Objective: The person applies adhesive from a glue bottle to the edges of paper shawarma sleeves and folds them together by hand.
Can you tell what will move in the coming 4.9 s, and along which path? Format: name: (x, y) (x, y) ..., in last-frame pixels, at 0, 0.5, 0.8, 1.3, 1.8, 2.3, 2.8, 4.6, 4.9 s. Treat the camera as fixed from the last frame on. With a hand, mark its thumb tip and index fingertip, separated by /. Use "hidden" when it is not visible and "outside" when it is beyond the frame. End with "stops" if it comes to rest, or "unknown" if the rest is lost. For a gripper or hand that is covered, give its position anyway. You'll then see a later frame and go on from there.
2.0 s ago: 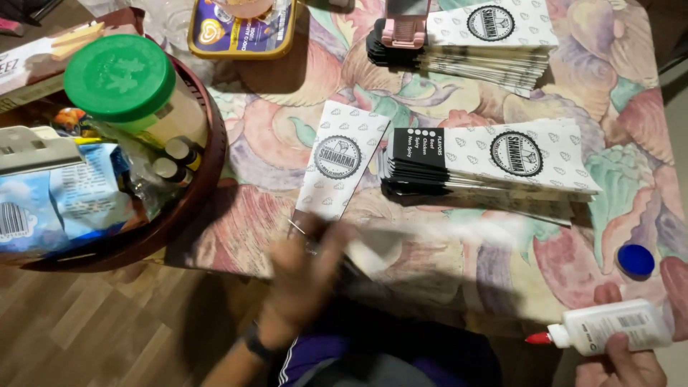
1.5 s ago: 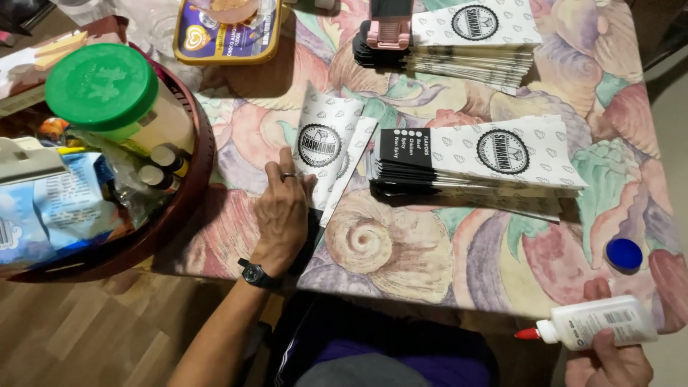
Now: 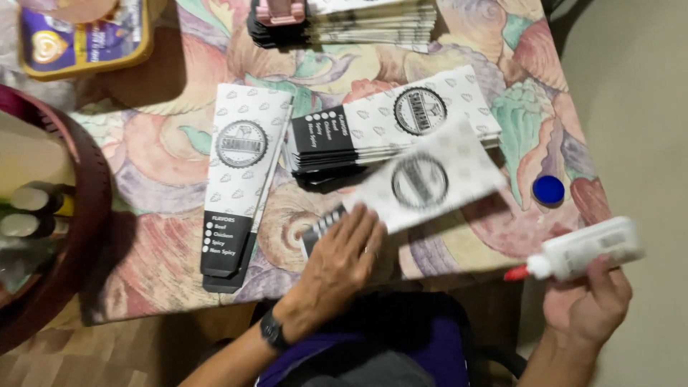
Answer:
white glue bottle with red tip: (582, 249) (602, 269) (555, 262) (555, 247) (528, 248) (402, 258) (435, 294) hidden (545, 268)
black and white paper shawarma sleeve: (400, 193) (407, 225) (407, 222) (409, 222) (402, 225) (406, 222) (404, 224) (242, 184) (236, 187)
left hand: (361, 246)/(381, 225) (388, 256)/(386, 245) (374, 253)/(381, 240) (375, 224)/(361, 239) (373, 220)/(371, 223) (375, 217)/(363, 230) (376, 268)/(388, 244) (212, 204)/(190, 185) (274, 179)/(278, 146)
right hand: (602, 258)/(592, 226) (590, 275)/(607, 285) (545, 266)/(564, 265) (546, 249)/(565, 255) (522, 253)/(545, 254) (389, 273)/(402, 249) (437, 312)/(427, 277) unknown

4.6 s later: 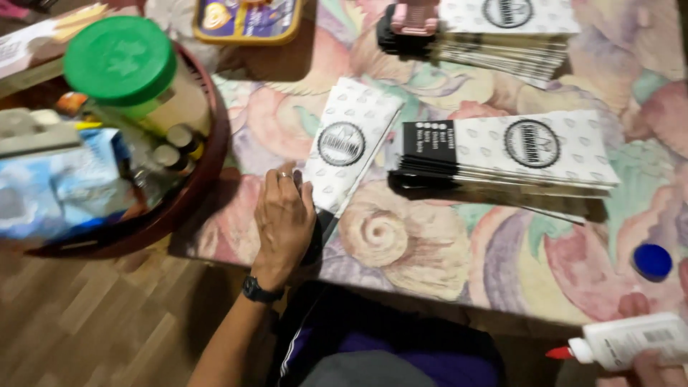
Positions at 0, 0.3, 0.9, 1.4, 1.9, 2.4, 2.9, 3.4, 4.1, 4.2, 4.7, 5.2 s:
white glue bottle with red tip: hidden (633, 341) (663, 358) outside (649, 364) (591, 340) (455, 284) (481, 324) (576, 346) (575, 346) (582, 346) (586, 351)
left hand: (305, 181)/(293, 159) (369, 173)/(383, 143) (444, 280)/(456, 268) (455, 287)/(445, 274) (415, 244)/(425, 257) (446, 242)/(436, 240) (446, 239)/(439, 240) (443, 297)/(452, 274) (409, 288)/(418, 276) (421, 287)/(434, 276) (422, 279)/(429, 274) (426, 282)/(441, 273)

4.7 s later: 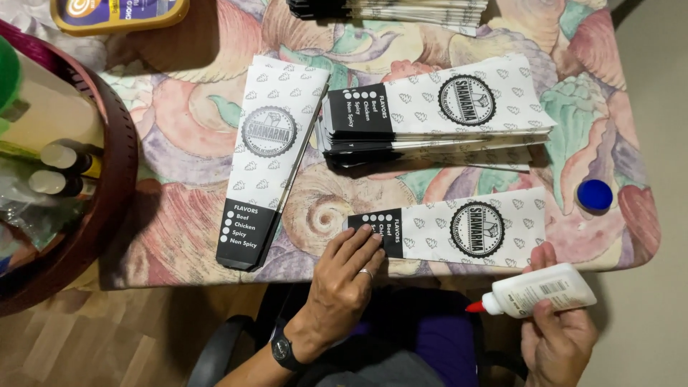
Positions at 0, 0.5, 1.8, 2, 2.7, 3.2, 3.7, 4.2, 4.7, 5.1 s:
white glue bottle with red tip: (540, 291) (544, 294) (527, 288) (533, 289) (579, 287) (548, 215) (601, 254) (607, 261) (604, 246) (665, 275)
black and white paper shawarma sleeve: (439, 104) (439, 104) (439, 104) (439, 104) (439, 104) (439, 104) (439, 104) (439, 104) (436, 126) (438, 228)
black and white paper shawarma sleeve: (449, 230) (451, 231) (454, 227) (454, 230) (448, 226) (444, 227) (430, 244) (245, 164) (242, 172) (242, 172)
left hand: (375, 260)/(382, 253) (379, 263)/(392, 251) (433, 252)/(435, 229) (430, 248)/(428, 206) (398, 254)/(378, 200) (395, 260)/(373, 201) (370, 270)/(380, 251) (249, 170)/(241, 152) (380, 169)/(392, 155) (388, 259)/(401, 246)
right hand: (544, 298)/(554, 257) (544, 303)/(550, 263) (533, 293)/(536, 255) (539, 292)/(537, 255) (587, 293)/(586, 258) (556, 217)/(549, 186) (626, 253)/(615, 211) (630, 259)/(614, 219) (622, 247)/(621, 216) (671, 281)/(683, 257)

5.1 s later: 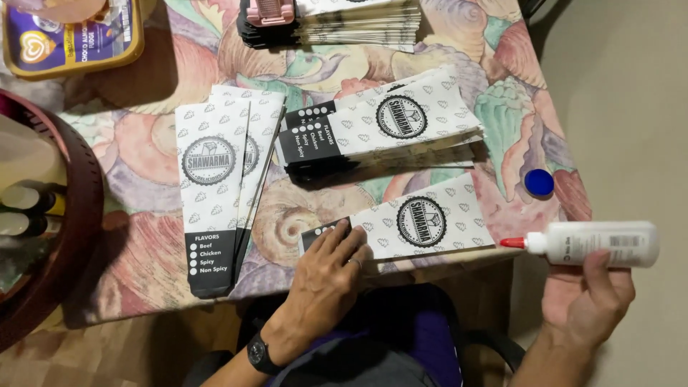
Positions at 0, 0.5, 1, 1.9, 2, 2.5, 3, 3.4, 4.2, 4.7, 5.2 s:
white glue bottle with red tip: (591, 244) (550, 259) (550, 265) (524, 250) (496, 252) (369, 255) (539, 220) (518, 220) stops
black and white paper shawarma sleeve: (398, 227) (398, 224) (398, 224) (397, 226) (397, 226) (400, 224) (397, 231) (394, 231) (394, 227) (395, 225) (383, 227)
left hand: (356, 261)/(367, 247) (364, 263)/(360, 257) (368, 261)/(360, 248) (346, 224)/(343, 224) (350, 223)/(343, 221) (355, 221)/(347, 218) (359, 259)/(358, 252) (340, 270)/(344, 260) (349, 266)/(357, 257) (396, 245)/(380, 204) (342, 270)/(313, 221)
right hand: (598, 248)/(608, 227) (542, 267)/(558, 268) (542, 271)/(560, 271) (514, 253)/(537, 257) (487, 256)/(507, 254) (366, 269)/(385, 251) (550, 219)/(569, 204) (462, 259)/(454, 250) (428, 239)/(426, 225) (416, 254)/(411, 197) (403, 260)/(404, 193)

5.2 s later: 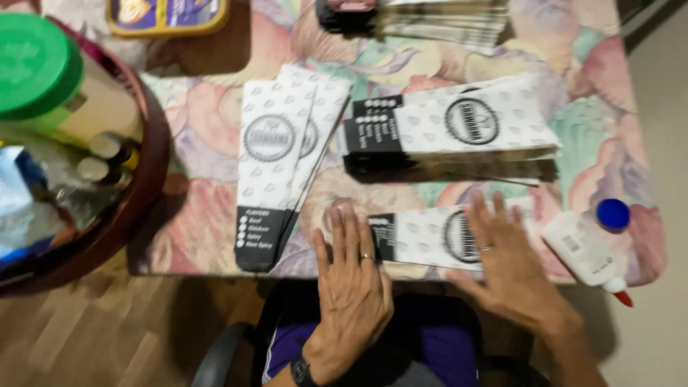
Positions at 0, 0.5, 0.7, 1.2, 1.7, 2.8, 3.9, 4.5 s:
white glue bottle with red tip: (583, 250) (583, 250) (583, 250) (583, 250) (580, 247) (590, 277) (569, 248) (578, 249)
black and white paper shawarma sleeve: (435, 235) (384, 247) (387, 253) (252, 155) hidden hidden hidden hidden
black and white paper shawarma sleeve: (447, 125) (447, 125) (447, 125) (444, 195) (429, 229) stops
left hand: (385, 271)/(365, 216) (405, 283)/(381, 220) (377, 275)/(389, 254) (237, 160)/(197, 127) (391, 257)/(395, 243) (386, 216)/(376, 219) (385, 263)/(380, 259) (388, 266)/(391, 259)
right hand: (447, 272)/(463, 204) (441, 262)/(467, 199) (481, 204)/(494, 190) (477, 221)/(462, 208) (579, 252)/(615, 229) (579, 278)/(632, 273) (562, 265)/(612, 266) (491, 272)/(484, 262)

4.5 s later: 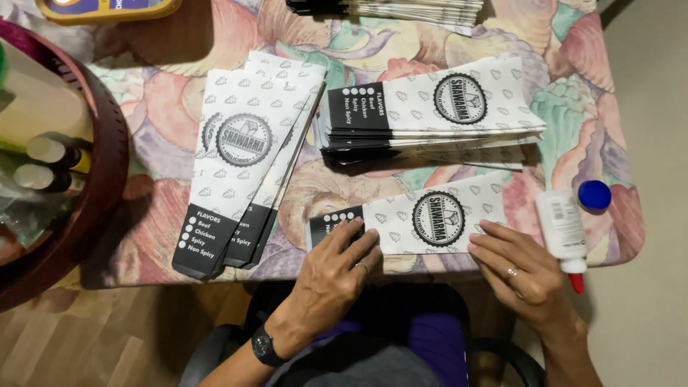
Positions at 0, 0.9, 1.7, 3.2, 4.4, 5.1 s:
white glue bottle with red tip: (563, 230) (563, 230) (563, 230) (561, 224) (600, 257) (404, 248)
black and white paper shawarma sleeve: (414, 223) (412, 221) (411, 222) (227, 179) stops
left hand: (374, 259)/(377, 251) (385, 240)/(382, 248) (361, 252)/(324, 205) (378, 234)/(390, 224) (381, 197)/(382, 208) (401, 200)/(392, 201)
right hand: (478, 258)/(471, 249) (428, 253)/(432, 183) (444, 240)/(488, 171) (557, 222)/(589, 199) (584, 262)/(633, 262) (394, 264)/(419, 238)

